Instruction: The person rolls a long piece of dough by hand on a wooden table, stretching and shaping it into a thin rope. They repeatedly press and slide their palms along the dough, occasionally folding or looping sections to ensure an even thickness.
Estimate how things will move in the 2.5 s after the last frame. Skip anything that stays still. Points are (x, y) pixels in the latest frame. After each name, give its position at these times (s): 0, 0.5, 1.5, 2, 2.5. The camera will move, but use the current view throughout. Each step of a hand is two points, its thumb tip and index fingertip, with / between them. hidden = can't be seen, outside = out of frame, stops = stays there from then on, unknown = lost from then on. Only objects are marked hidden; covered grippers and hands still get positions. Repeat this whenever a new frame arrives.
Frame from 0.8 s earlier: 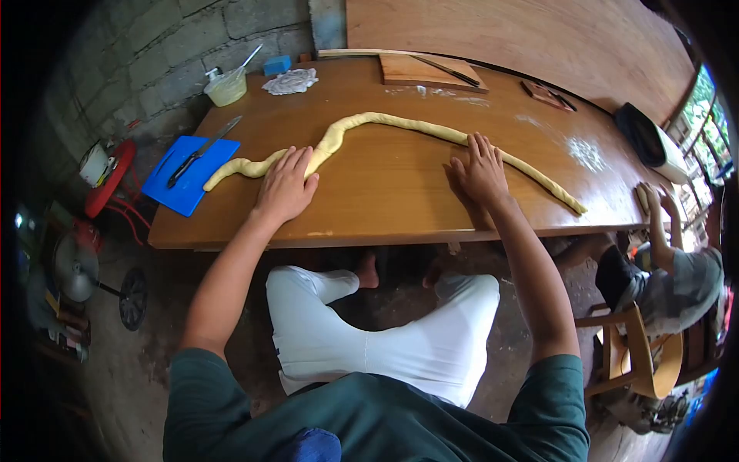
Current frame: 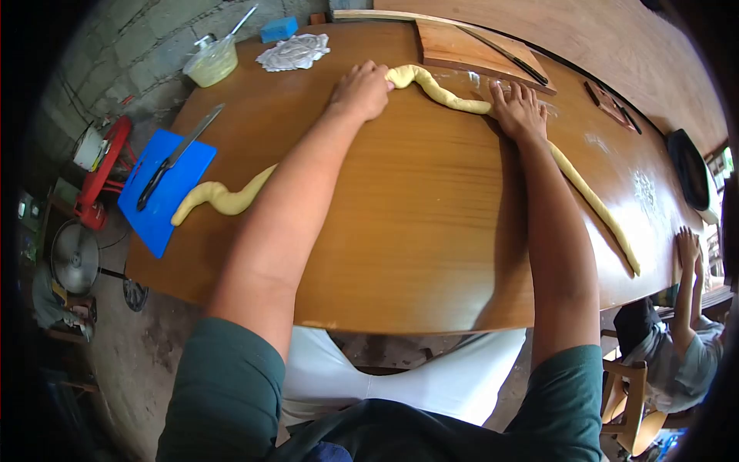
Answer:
long yellow dough rope: (439, 95) (442, 94) (448, 195) (377, 136) (378, 130)
left hand: (388, 83)/(383, 75) (405, 111)/(399, 87) (447, 225)/(442, 173) (453, 100)/(427, 74) (445, 88)/(430, 75)
right hand: (492, 85)/(515, 80) (485, 118)/(489, 105) (438, 213)/(473, 178) (450, 96)/(472, 90) (455, 78)/(466, 79)

